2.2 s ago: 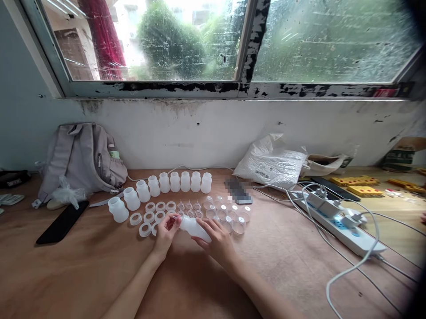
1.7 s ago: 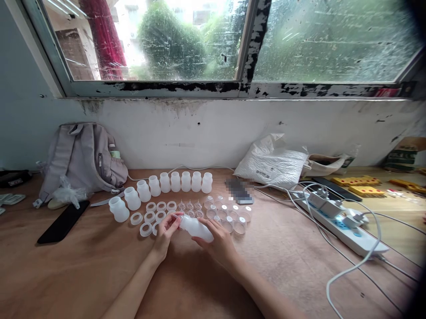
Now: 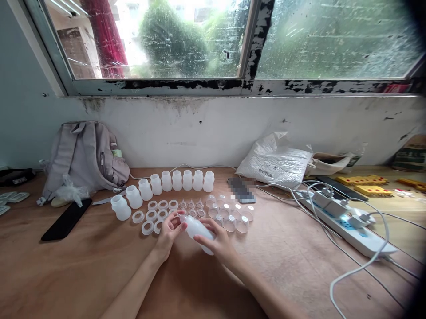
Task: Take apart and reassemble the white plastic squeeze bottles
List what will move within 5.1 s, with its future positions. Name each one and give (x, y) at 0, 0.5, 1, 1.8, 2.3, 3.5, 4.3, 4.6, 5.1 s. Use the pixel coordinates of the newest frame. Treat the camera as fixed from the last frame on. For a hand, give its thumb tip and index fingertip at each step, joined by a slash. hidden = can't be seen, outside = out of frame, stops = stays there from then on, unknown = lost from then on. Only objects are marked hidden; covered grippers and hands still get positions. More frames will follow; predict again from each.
white plastic bottle: (201, 235) (193, 240) (213, 226) (220, 211) (213, 224) (206, 234) (207, 216) (227, 177) (220, 182)
white screw ring with nipple: (186, 221) (180, 226) (205, 205) (203, 202) (194, 222) (188, 227) (214, 209) (231, 169) (222, 174)
clear dome cap: hidden (216, 223) (204, 220) (183, 217) (180, 220) (181, 226) (216, 207) (232, 166) (223, 171)
left hand: (186, 223)/(185, 211) (190, 222)/(187, 213) (188, 215)/(194, 205) (176, 209)/(182, 212) (175, 212)/(177, 217) (179, 216)/(180, 224) (185, 220)/(188, 212) stops
right hand: (198, 236)/(197, 226) (190, 253)/(193, 232) (210, 224)/(211, 218) (218, 214)/(220, 204) (210, 229)/(211, 219) (201, 241)/(201, 229) (204, 223)/(208, 211) (223, 181)/(229, 175) (218, 186)/(222, 181)

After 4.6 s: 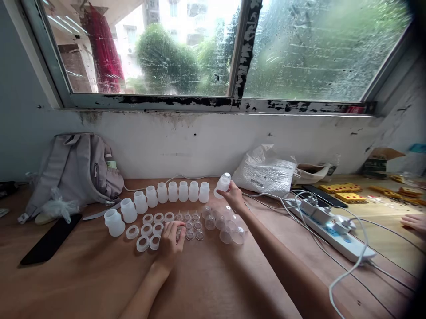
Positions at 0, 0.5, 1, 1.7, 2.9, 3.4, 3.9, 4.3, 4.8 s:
white plastic bottle: (222, 188) (214, 193) stops
white screw ring with nipple: (226, 180) (217, 185) stops
clear dome cap: (226, 177) (218, 182) stops
white screw ring: hidden hidden hidden (167, 230) (197, 237) (201, 240) (200, 246) (198, 241) (203, 244)
clear silicone nipple: (199, 235) (199, 235) (199, 235) (199, 235) (202, 238) (201, 240) (199, 245) (198, 239) (202, 244)
left hand: (183, 229)/(185, 227) (182, 231)/(184, 227) (174, 231)/(173, 229) (170, 233)/(168, 228) (201, 244)/(198, 231) (202, 249)/(200, 235) (198, 243)/(199, 245) (197, 240)/(197, 238) (201, 251)/(204, 242)
right hand: (218, 191)/(223, 186) (213, 197)/(217, 192) (220, 196)/(225, 190) (237, 216)/(233, 214) (208, 247)/(202, 234) (207, 235)/(204, 232) (200, 240)/(200, 240) (200, 238)/(201, 240) (205, 244)/(208, 243)

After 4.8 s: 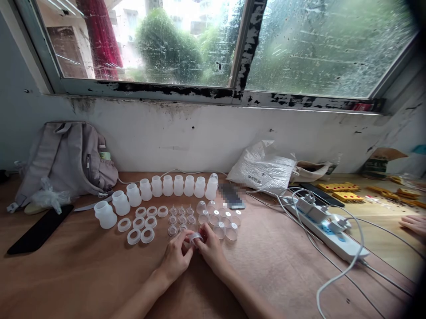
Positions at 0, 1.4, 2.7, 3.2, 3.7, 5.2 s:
white plastic bottle: (200, 187) (200, 187) (204, 186) (188, 241) (194, 229) (193, 229)
white screw ring: (194, 238) (188, 235) (170, 219) (173, 220) (177, 219) (180, 224)
clear silicone nipple: (194, 238) (188, 231) (167, 220) (170, 222) (172, 221) (174, 222)
left hand: (193, 246)/(196, 237) (184, 229)/(184, 224) (163, 215)/(167, 224) (170, 219)/(170, 218) (173, 221)/(172, 213) (172, 223)/(171, 209)
right hand: (198, 238)/(200, 238) (197, 236)/(191, 229) (208, 196)/(208, 195) (192, 240)/(194, 224) (190, 237)/(193, 218) (199, 236)/(191, 217)

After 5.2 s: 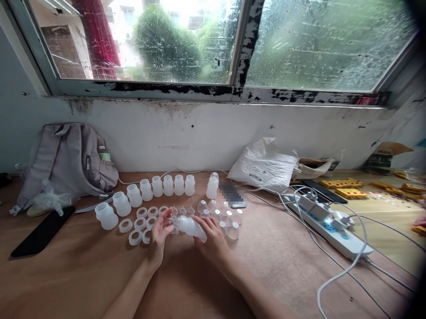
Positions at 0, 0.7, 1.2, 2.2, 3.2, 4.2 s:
white plastic bottle: (194, 229) (193, 231) (190, 249) (211, 225) (210, 222) (207, 231)
white screw ring: (181, 224) (180, 226) (177, 229) (204, 203) (192, 218) (188, 230)
clear silicone nipple: (175, 222) (174, 223) (172, 223) (202, 197) (185, 217) (181, 229)
clear dome cap: hidden hidden hidden hidden (172, 218) (180, 229)
left hand: (173, 224)/(171, 209) (178, 224)/(174, 213) (178, 226)/(178, 216) (186, 212)/(192, 205) (167, 216)/(169, 210) (184, 234)/(181, 225)
right hand: (200, 236)/(192, 217) (201, 236)/(191, 218) (189, 243)/(181, 235) (213, 220)/(203, 221) (210, 217)/(211, 217) (209, 220)/(212, 229)

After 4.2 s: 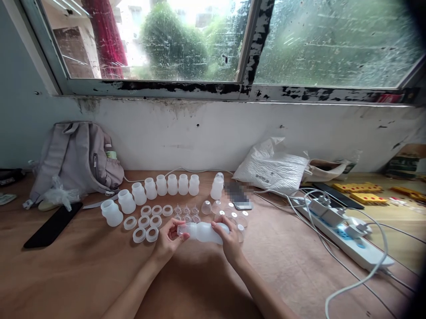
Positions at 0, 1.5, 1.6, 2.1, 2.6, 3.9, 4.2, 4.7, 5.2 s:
white plastic bottle: (211, 232) (175, 257) (174, 251) (202, 186) stops
white screw ring: (191, 230) (182, 235) (182, 230) (205, 176) stops
clear silicone nipple: (184, 229) (184, 227) (183, 224) hidden hidden (207, 173) stops
clear dome cap: (183, 229) (183, 226) (183, 223) (207, 172) stops
white screw ring: (156, 221) (156, 221) (156, 221) hidden hidden (184, 229) (187, 231) (194, 233) (195, 235)
left hand: (188, 235)/(185, 225) (179, 228)/(180, 209) (174, 223)/(176, 208) (158, 216)/(161, 214) (158, 219)/(161, 213) (184, 226)/(183, 221) (185, 228)/(185, 223) (188, 230)/(190, 224) (194, 242)/(194, 233)
right hand: (213, 222)/(216, 230) (181, 232)/(179, 221) (184, 226)/(182, 216) (204, 171)/(206, 170) (205, 174)/(207, 172) (197, 234)/(193, 226) (195, 239)/(190, 230) (195, 230)/(197, 228) (196, 232)/(200, 234)

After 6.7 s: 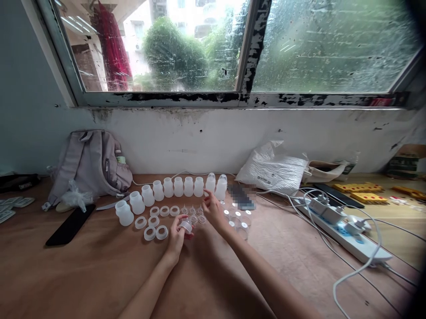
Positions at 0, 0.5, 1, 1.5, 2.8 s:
white plastic bottle: (198, 186) (199, 187) (207, 232) (204, 230) (203, 233)
white screw ring: (186, 226) (181, 217) (186, 217) (190, 219) (189, 227)
clear silicone nipple: (184, 229) (181, 218) (186, 218) (185, 218) (184, 225)
left hand: (187, 224)/(188, 217) (182, 219)/(182, 210) (179, 216)/(184, 209) (193, 223)/(179, 206) (188, 221)/(186, 209)
right hand: (204, 202)/(202, 192) (202, 186)/(200, 185) (206, 226)/(208, 214) (199, 238)/(201, 219) (201, 239)/(201, 223)

